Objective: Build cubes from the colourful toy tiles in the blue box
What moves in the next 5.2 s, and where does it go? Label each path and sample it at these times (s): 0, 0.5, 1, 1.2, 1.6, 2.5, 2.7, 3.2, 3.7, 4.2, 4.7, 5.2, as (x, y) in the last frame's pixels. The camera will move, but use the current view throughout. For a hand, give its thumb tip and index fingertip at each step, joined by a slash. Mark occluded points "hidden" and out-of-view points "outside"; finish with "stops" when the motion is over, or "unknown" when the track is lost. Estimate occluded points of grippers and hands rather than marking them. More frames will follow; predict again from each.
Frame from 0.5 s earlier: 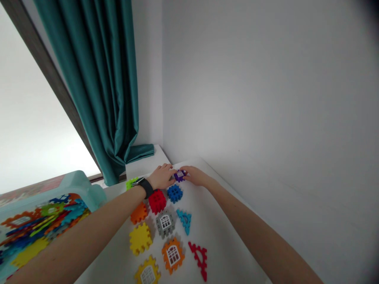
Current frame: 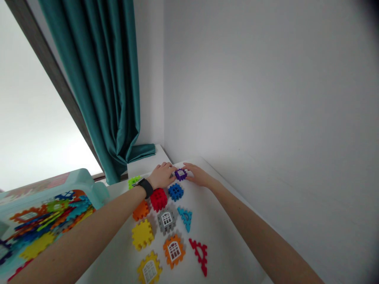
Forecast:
left hand: (176, 177)/(177, 172) (165, 184)/(165, 180) (105, 225)/(112, 214) (50, 256)/(63, 243) outside outside outside outside outside outside outside outside
right hand: (187, 178)/(181, 171) (177, 183)/(169, 176) (126, 218)/(112, 214) (82, 244)/(67, 242) (50, 280)/(34, 275) outside outside outside/(26, 283) outside/(43, 270) outside/(37, 271) outside/(39, 283) outside/(20, 276)

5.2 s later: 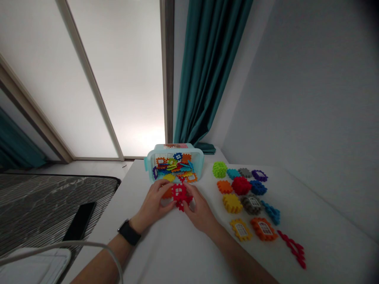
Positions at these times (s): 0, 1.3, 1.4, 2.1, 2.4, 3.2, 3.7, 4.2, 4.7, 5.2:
left hand: (173, 200)/(175, 186) (174, 201)/(174, 188) (174, 201)/(174, 188) (174, 201)/(174, 187) (174, 197)/(177, 198) (176, 205)/(176, 189) (171, 204)/(173, 187) (174, 201)/(175, 187) (176, 207)/(177, 191) (176, 203)/(175, 189)
right hand: (185, 203)/(182, 183) (188, 200)/(180, 191) (188, 200)/(181, 192) (188, 199)/(182, 194) (186, 197)/(184, 198) (184, 194)/(181, 196) (188, 202)/(182, 192) (187, 196)/(184, 198) (185, 195)/(185, 201) (184, 204)/(181, 191)

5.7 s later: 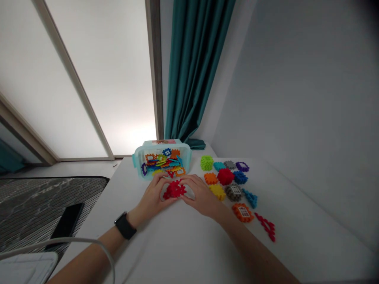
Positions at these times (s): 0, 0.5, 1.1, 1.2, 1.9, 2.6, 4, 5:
red square tile: (174, 189) (221, 177) (226, 173) stops
left hand: (176, 197)/(173, 184) (218, 185)/(218, 174) (218, 175)/(220, 173) (217, 175)/(219, 173) (217, 177)/(220, 174) (220, 177)/(224, 175) (169, 183)/(173, 180) (169, 201)/(170, 192)
right hand: (182, 196)/(178, 186) (227, 184)/(223, 176) (235, 176)/(228, 165) (234, 176)/(228, 163) (233, 178)/(227, 168) (232, 178)/(227, 168) (186, 193)/(181, 190) (180, 201)/(175, 198)

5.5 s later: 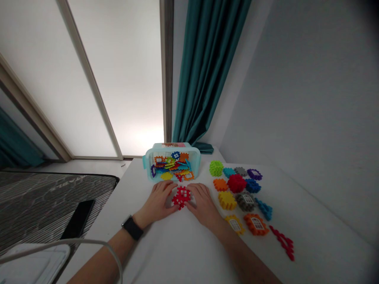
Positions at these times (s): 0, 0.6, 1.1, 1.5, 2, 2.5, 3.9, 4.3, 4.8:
right hand: (188, 202)/(185, 191) (190, 198)/(188, 186) (189, 194)/(193, 197) (189, 194)/(195, 192) (190, 191)/(195, 195) (188, 193)/(194, 199) (186, 202)/(187, 184) stops

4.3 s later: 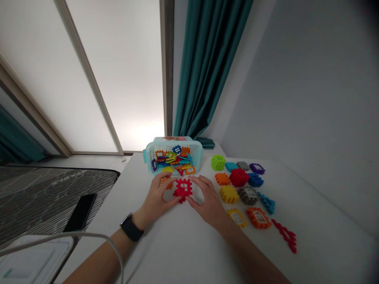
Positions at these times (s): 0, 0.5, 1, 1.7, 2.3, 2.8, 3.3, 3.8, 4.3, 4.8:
red square tile: (184, 188) (183, 187) (183, 190) (182, 194) (182, 191) (187, 188) (222, 182) (248, 175) (241, 173) (240, 174)
left hand: (179, 196)/(178, 180) (178, 196)/(178, 181) (180, 195)/(179, 189) (179, 192)/(180, 195) (181, 200)/(181, 185) (185, 199)/(183, 183) (221, 192)/(217, 179) (250, 184)/(247, 173) (236, 175)/(234, 171) (234, 175)/(234, 174)
right hand: (189, 196)/(190, 178) (188, 196)/(190, 177) (189, 193)/(186, 189) (188, 191)/(184, 195) (190, 199)/(185, 186) (192, 200)/(188, 187) (230, 192)/(225, 184) (259, 183)/(255, 170) (251, 178)/(244, 166) (249, 179)/(242, 166)

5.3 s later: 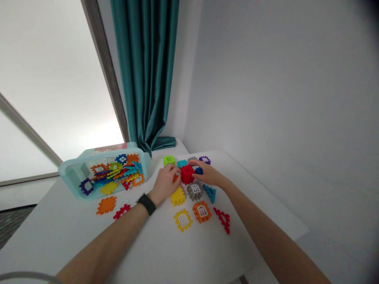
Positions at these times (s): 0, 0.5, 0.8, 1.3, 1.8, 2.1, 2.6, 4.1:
yellow square tile: (108, 188) (108, 188) (108, 188) (108, 188) (108, 188) (108, 188) (107, 189) (115, 215)
left hand: (179, 177)/(182, 175) (173, 180)/(176, 178) (153, 192)/(156, 188) (108, 211)/(114, 206) (99, 216)/(105, 207) (100, 218)/(103, 211) (99, 221)/(99, 211) (104, 229)/(106, 223)
right hand: (194, 176)/(188, 163) (187, 176)/(179, 167) (166, 188)/(158, 179) (130, 212)/(124, 209) (125, 215)/(119, 213) (120, 209)/(114, 211) (106, 199)/(108, 196) (117, 209)/(116, 210)

